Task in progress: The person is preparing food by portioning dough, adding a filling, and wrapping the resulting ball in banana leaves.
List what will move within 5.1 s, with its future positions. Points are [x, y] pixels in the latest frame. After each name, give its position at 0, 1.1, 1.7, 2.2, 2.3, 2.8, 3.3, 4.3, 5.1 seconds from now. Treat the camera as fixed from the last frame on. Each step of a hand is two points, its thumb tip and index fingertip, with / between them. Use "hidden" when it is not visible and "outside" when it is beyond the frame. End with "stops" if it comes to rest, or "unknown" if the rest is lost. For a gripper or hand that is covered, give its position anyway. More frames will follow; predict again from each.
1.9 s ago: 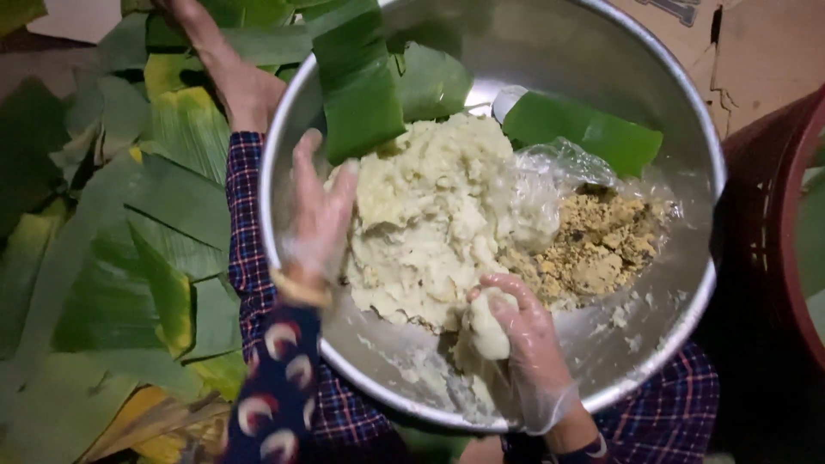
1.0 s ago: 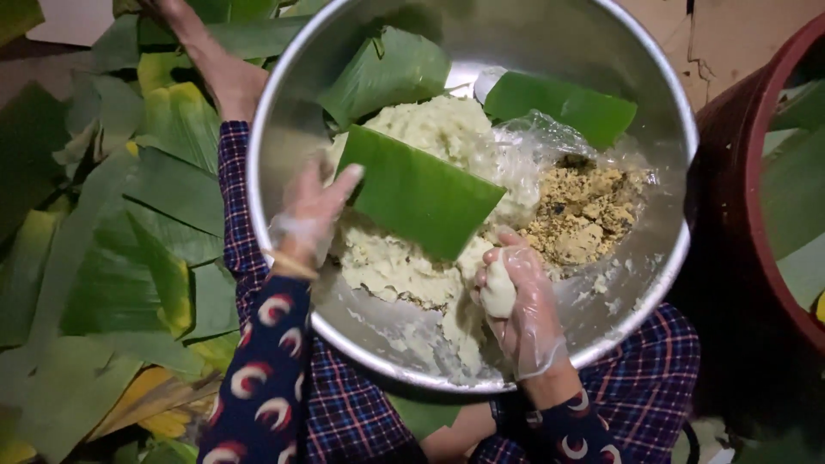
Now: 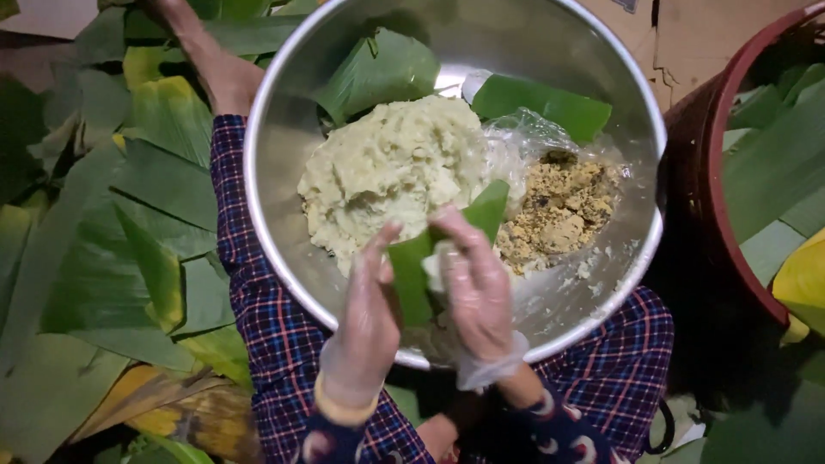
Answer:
long banana leaf piece: [425, 255] [420, 283] [430, 280] [412, 262] [405, 265] [432, 278] [418, 286] [433, 306] [428, 298]
small torn banana leaf piece: hidden hidden [470, 237] [479, 222] stops
pale dough ball: [441, 268] [383, 293] [391, 290] [386, 290] [390, 286] [402, 291] [402, 297] [407, 293] [408, 289]
left hand: [377, 275]/[425, 226] [347, 250]/[401, 255] [376, 272]/[394, 249] [357, 253]/[386, 239] [362, 261]/[386, 242] [358, 258]/[408, 247] [375, 259]/[413, 252] [379, 246]/[415, 239] [370, 255]/[415, 249]
right hand: [435, 256]/[425, 225] [434, 305]/[440, 231] [469, 243]/[471, 211] [398, 313]/[383, 273] [407, 312]/[392, 263] [421, 308]/[437, 267] [404, 278]/[403, 273] [433, 261]/[420, 264] [425, 293]/[421, 287]

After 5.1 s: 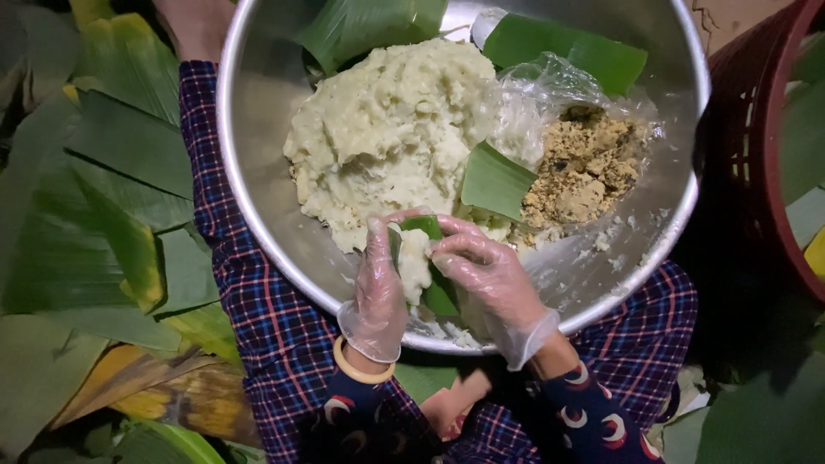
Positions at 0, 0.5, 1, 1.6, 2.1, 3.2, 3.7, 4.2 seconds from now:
long banana leaf piece: [436, 271] [435, 269] [434, 268] [434, 259] [421, 252] [416, 274] [302, 347] hidden
small torn banana leaf piece: [495, 180] [495, 180] [495, 180] [495, 180] [495, 180] [495, 180] [495, 180] [452, 139]
left hand: [368, 224]/[421, 215] [373, 213]/[424, 209] [364, 212]/[422, 216] [360, 220]/[413, 208] [381, 212]/[391, 198] [390, 229]/[416, 263] [257, 309]/[276, 320] [89, 463]/[45, 449]
right hand: [432, 264]/[426, 256] [445, 254]/[423, 260] [438, 264]/[436, 266] [429, 281]/[450, 207] [406, 288]/[418, 245] [405, 280]/[402, 245] [435, 262]/[425, 239] [474, 172]/[485, 84]

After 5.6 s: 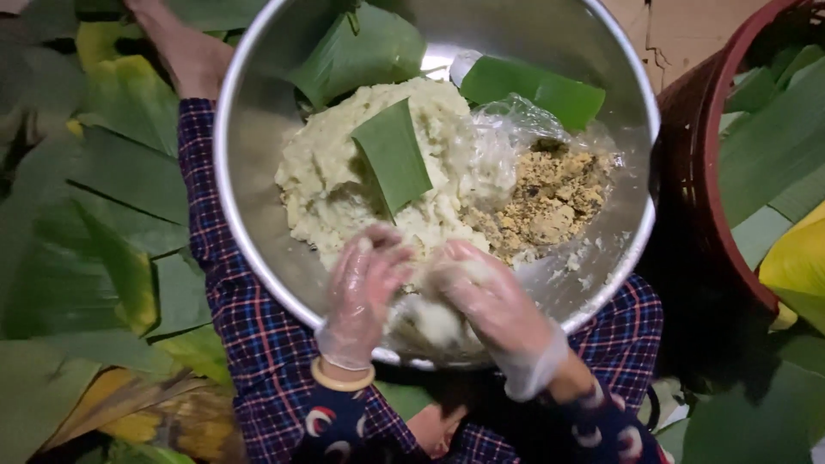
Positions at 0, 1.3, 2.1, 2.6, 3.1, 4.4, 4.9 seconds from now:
pale dough ball: [445, 277] [421, 275] [406, 284] [413, 283] [402, 302] [419, 268] [386, 270]
left hand: [364, 236]/[383, 225] [426, 272]/[424, 242] [365, 246]/[414, 221] [355, 244]/[409, 221] [356, 248]/[415, 227] [407, 250]/[428, 233] [368, 247]/[379, 231]
right hand: [434, 273]/[441, 307] [446, 259]/[429, 248] [405, 278]/[404, 277] [413, 271]/[393, 260] [392, 310]/[406, 306] [412, 280]/[414, 282] [515, 242]/[476, 199]

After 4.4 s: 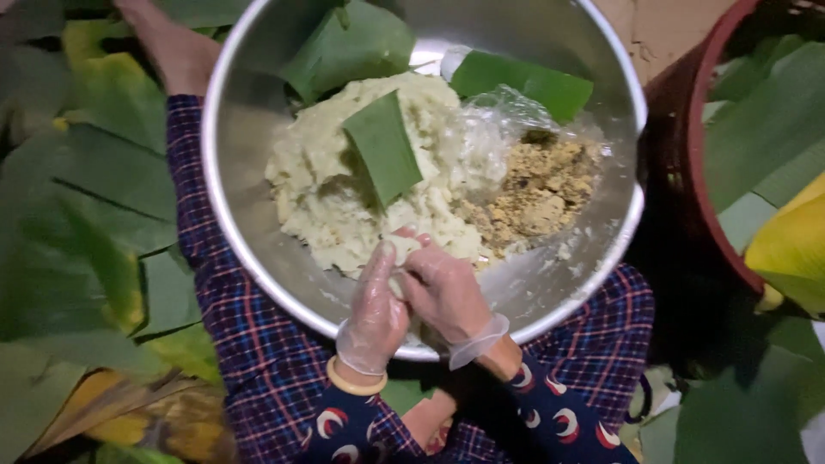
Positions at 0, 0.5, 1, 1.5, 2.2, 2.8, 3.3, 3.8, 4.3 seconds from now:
pale dough ball: [401, 262] [369, 266] [388, 252] [416, 256] [392, 252] [401, 262] [388, 265] [374, 263] [374, 265]
pinch of brown crumbly filling: hidden hidden hidden [446, 262] [392, 273] [394, 273] hidden hidden hidden
left hand: [388, 245]/[409, 226] [350, 243]/[360, 227] [395, 256]/[380, 218] [398, 241]/[409, 215] [370, 237]/[379, 214] [342, 242]/[367, 211] [375, 247]/[375, 242] [357, 240]/[375, 233] [378, 247]/[371, 233]
right hand: [395, 275]/[397, 276] [498, 231]/[458, 191] [483, 214]/[468, 212] [442, 252]/[434, 237] [388, 261]/[403, 196] [405, 256]/[383, 227] [394, 294]/[387, 271] [380, 285]/[375, 254] [382, 287]/[371, 274]

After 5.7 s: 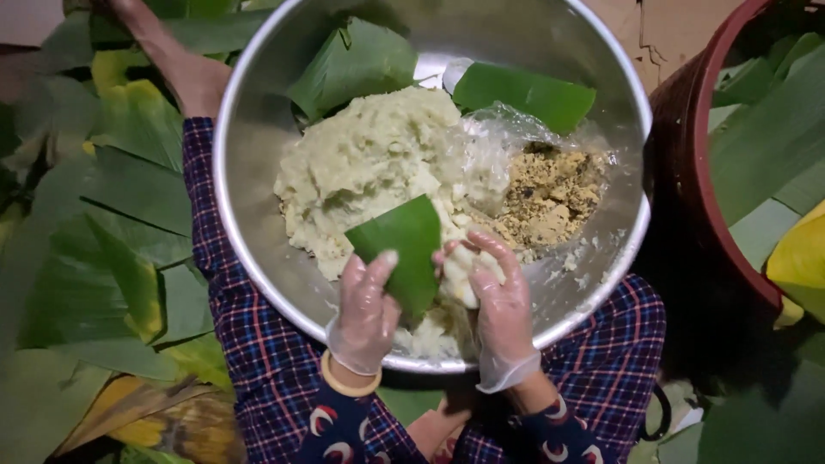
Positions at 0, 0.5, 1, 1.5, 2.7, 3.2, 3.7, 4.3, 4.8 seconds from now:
small torn banana leaf piece: [401, 250] [384, 254] [385, 264] [383, 260] [391, 267] [416, 247] [422, 276] [397, 270] [386, 293]
pale dough ball: [468, 273] [397, 278] [391, 291] [385, 298] [390, 284] [408, 269] [417, 294] [408, 284] [391, 282]
left hand: [396, 267]/[402, 240] [355, 258]/[390, 240] [356, 256]/[397, 255] [352, 235]/[384, 245] [369, 237]/[364, 263] [415, 274]/[394, 250] [407, 255]/[420, 245] [411, 244]/[420, 247] [376, 243]/[399, 268]
right hand: [472, 265]/[471, 232] [397, 294]/[405, 237] [386, 318]/[378, 252] [375, 296]/[366, 289] [390, 315]/[398, 293] [409, 272]/[423, 250] [401, 269]/[400, 270] [416, 272]/[396, 276] [399, 287]/[376, 283]

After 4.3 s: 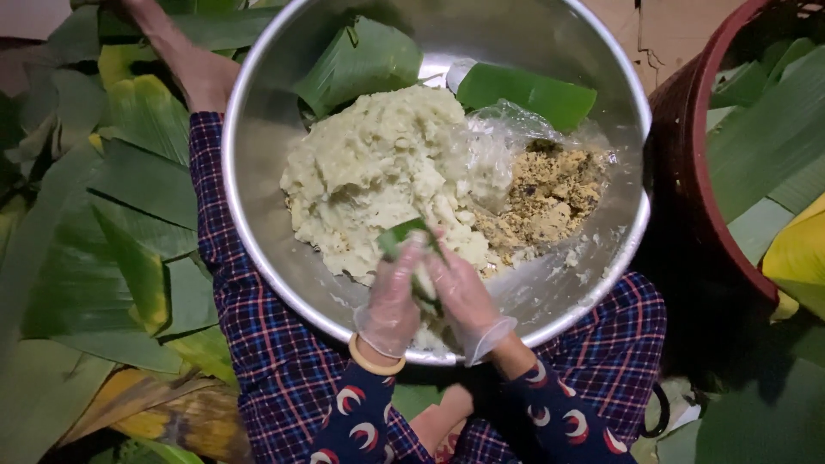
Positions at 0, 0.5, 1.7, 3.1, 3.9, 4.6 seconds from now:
small torn banana leaf piece: [411, 255] [401, 278] [406, 277] [402, 279] stops
left hand: [425, 230]/[433, 234] [390, 229]/[412, 254] [369, 234]/[390, 264] [364, 235]/[383, 266] [371, 238]/[387, 260] [369, 236]/[384, 256]
right hand: [429, 258]/[408, 263] [413, 271]/[389, 269] [396, 287]/[401, 260] [392, 288]/[404, 277] [388, 288]/[401, 274] [391, 290]/[399, 272]

